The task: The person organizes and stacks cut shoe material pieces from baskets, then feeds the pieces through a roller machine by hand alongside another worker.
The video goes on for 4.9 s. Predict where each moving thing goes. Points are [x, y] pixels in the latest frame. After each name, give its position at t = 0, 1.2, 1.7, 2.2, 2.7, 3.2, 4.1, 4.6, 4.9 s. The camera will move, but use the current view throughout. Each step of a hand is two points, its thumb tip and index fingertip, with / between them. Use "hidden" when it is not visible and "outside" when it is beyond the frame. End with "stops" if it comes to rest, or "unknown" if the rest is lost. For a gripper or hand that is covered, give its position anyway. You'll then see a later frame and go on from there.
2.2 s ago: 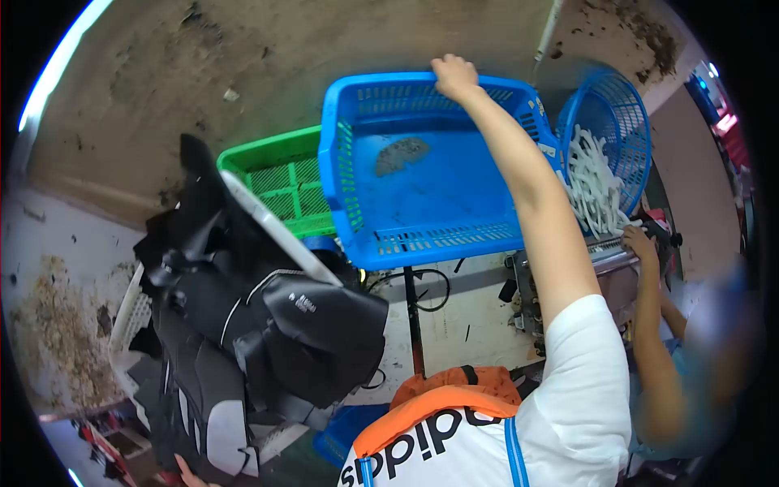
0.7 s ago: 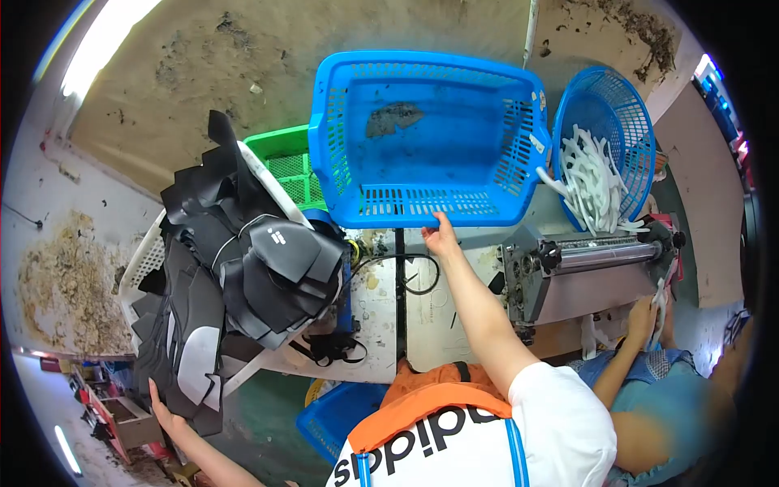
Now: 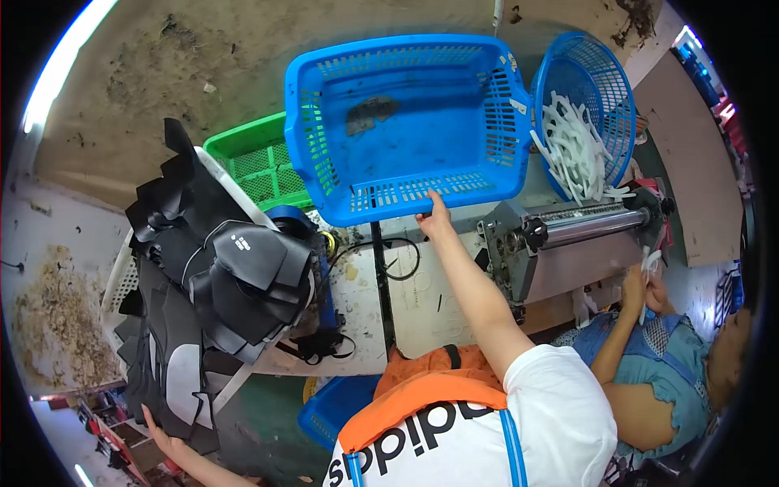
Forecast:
white basket of shoe pieces: [209, 282] [358, 482] [364, 433] [363, 420] stops
large stack of black shoe pieces: [170, 359] outside [395, 446] [390, 445] [395, 431] [397, 420] [408, 427] [393, 471] [463, 404]
left hand: [155, 414]/[152, 401] outside [412, 473]/[420, 463] [397, 460]/[390, 466] [389, 438]/[381, 439] [403, 424]/[392, 427] [396, 422]/[403, 420] [374, 460]/[377, 453] [444, 410]/[422, 377]
right hand: [429, 188]/[427, 194] [362, 428]/[360, 422] [337, 387]/[339, 384] [354, 402]/[343, 395] [417, 425]/[421, 413] [407, 406]/[405, 411] [404, 427]/[412, 421] [399, 477]/[404, 453] [435, 439]/[428, 414]

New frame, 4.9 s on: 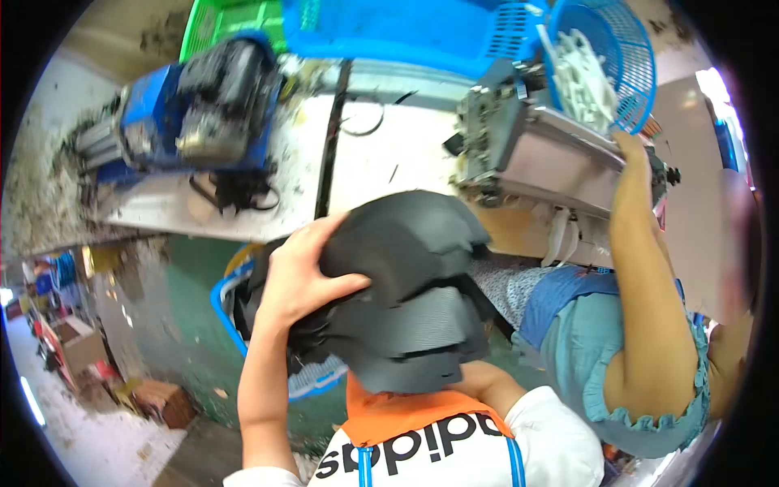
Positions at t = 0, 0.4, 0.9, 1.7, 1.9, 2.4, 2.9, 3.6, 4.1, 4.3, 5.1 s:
large stack of black shoe pieces: [392, 290] [417, 225] [425, 208] [418, 209] [437, 225] [426, 214] [428, 226] [425, 210] [422, 204] [422, 205] [424, 176]
small bunch of black shoe pieces: hidden hidden hidden hidden hidden hidden hidden [451, 230] [461, 234] [464, 231] [540, 224]
left hand: [360, 282]/[339, 220] [438, 237]/[451, 186] [435, 215]/[446, 168] [595, 152]/[607, 129] [601, 151]/[593, 128] [600, 139]/[589, 126] [624, 143]/[623, 130] [483, 189]/[466, 189] [502, 198]/[499, 205] [500, 198]/[499, 203] [500, 190]/[506, 201]
right hand: [343, 342]/[344, 307] [444, 267]/[445, 257] [467, 224]/[497, 213] [450, 221]/[470, 205] [463, 219]/[476, 200] [464, 216]/[474, 197] [456, 218]/[468, 201] [496, 280]/[495, 248] [496, 292]/[498, 248] [497, 287]/[501, 244] [597, 339]/[605, 302]

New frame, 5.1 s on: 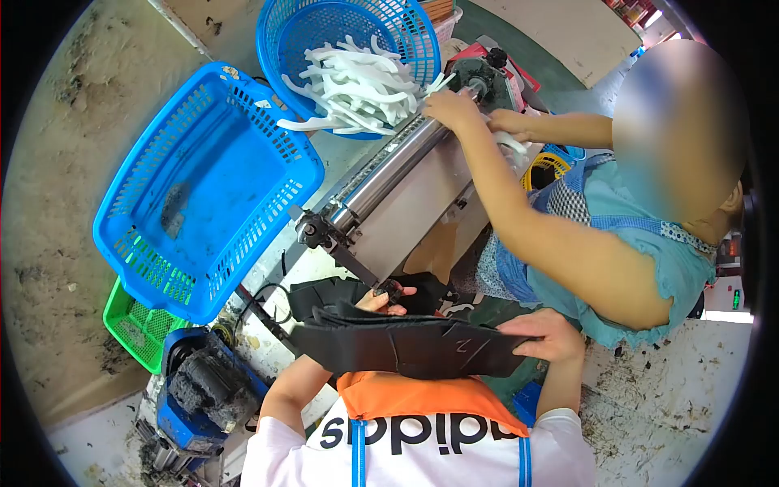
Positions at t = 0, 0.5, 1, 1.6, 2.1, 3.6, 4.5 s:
large stack of black shoe pieces: [347, 302] [349, 327] stops
small bunch of black shoe pieces: [408, 345] [443, 289] [436, 295] [433, 324] [440, 269] [455, 255] [459, 235]
left hand: [385, 294]/[398, 285] [399, 225]/[390, 224] [431, 137]/[413, 138] [443, 132]/[440, 110] [366, 132]/[371, 125] [281, 183]/[269, 185] [327, 152]/[331, 143]
right hand: [514, 353]/[498, 330] [520, 304]/[516, 276] [520, 298]/[513, 269] [517, 307]/[510, 275] [512, 288]/[517, 261] [523, 264]/[518, 243] [509, 220]/[505, 205]

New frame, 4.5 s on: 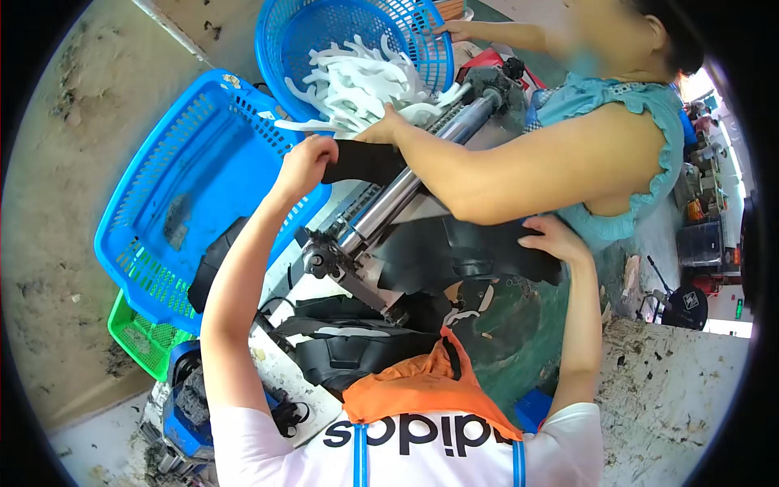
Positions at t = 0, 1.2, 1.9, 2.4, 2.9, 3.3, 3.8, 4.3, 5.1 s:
small bunch of black shoe pieces: [469, 253] [444, 213] [322, 173] [232, 248] [232, 248] [232, 248] [232, 248] [232, 248] hidden
small bunch of black shoe pieces: hidden hidden hidden [355, 386] [425, 291] [456, 242] [409, 200] [312, 181] [218, 253]
left hand: [335, 169]/[339, 160] [348, 174]/[356, 164] [258, 213]/[248, 211] [366, 377]/[368, 351] [400, 231]/[405, 195] [373, 182]/[384, 172] [356, 200]/[347, 191] [261, 199]/[249, 197] [329, 322]/[323, 298]
right hand: [522, 244]/[517, 228] [497, 230]/[498, 212] [390, 340]/[379, 328] [400, 372]/[383, 365] [496, 293]/[488, 284] [515, 263]/[509, 254] [454, 216]/[454, 191] [416, 167]/[416, 145] [384, 368]/[378, 363]

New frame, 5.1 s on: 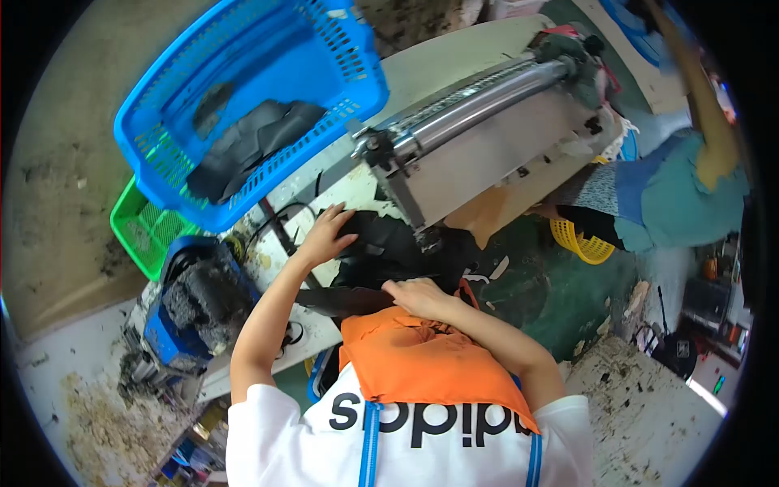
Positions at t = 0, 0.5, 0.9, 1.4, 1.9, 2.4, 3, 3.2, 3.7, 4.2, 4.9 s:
small bunch of black shoe pieces: [353, 300] [506, 225] [527, 232] [517, 192] [525, 189] [523, 171] [474, 111] [456, 76] [252, 122] stops
small bunch of black shoe pieces: hidden hidden hidden hidden hidden hidden hidden hidden hidden [452, 255] [519, 192]
left hand: [353, 236]/[351, 210] [355, 97]/[358, 88] [421, 110]/[433, 99] [418, 104]/[420, 98] [418, 107]/[422, 105] [420, 104]/[423, 99] [424, 89]/[419, 75] [410, 67]/[400, 53] [201, 154]/[184, 138] [403, 258]/[434, 218] [436, 65]/[444, 66]
right hand: [399, 299]/[395, 292] [556, 241]/[540, 224] [594, 248]/[578, 213] [563, 200]/[553, 184] [570, 201]/[562, 187] [563, 190]/[562, 183] [472, 247]/[483, 226] [425, 258]/[434, 230] [419, 264]/[420, 241] [515, 267]/[503, 242] [576, 205]/[567, 192]

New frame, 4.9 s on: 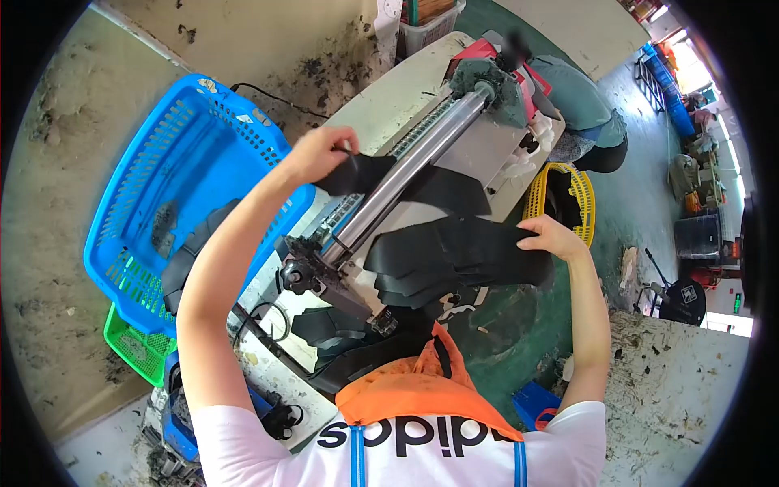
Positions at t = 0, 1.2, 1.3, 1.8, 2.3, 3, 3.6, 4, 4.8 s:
small bunch of black shoe pieces: [456, 256] [460, 266] [452, 259] [449, 233] [375, 186] [199, 264] [197, 255] stops
small bunch of black shoe pieces: hidden hidden hidden hidden hidden [338, 366] [455, 250] [447, 250] [452, 262]
left hand: [342, 156]/[351, 154] [320, 171]/[322, 158] [312, 165]/[323, 155] [335, 187]/[341, 173] [328, 181]/[318, 165] [180, 285]/[157, 267] [347, 195]/[353, 182] [320, 151]/[332, 149] [326, 169]/[324, 155]
right hand: [520, 247]/[509, 234] [519, 249]/[511, 242] [509, 238]/[505, 236] [502, 244]/[498, 226] [404, 325]/[404, 293] [386, 355]/[373, 347] [511, 243]/[499, 235] [501, 247]/[491, 233] [512, 256]/[505, 243]

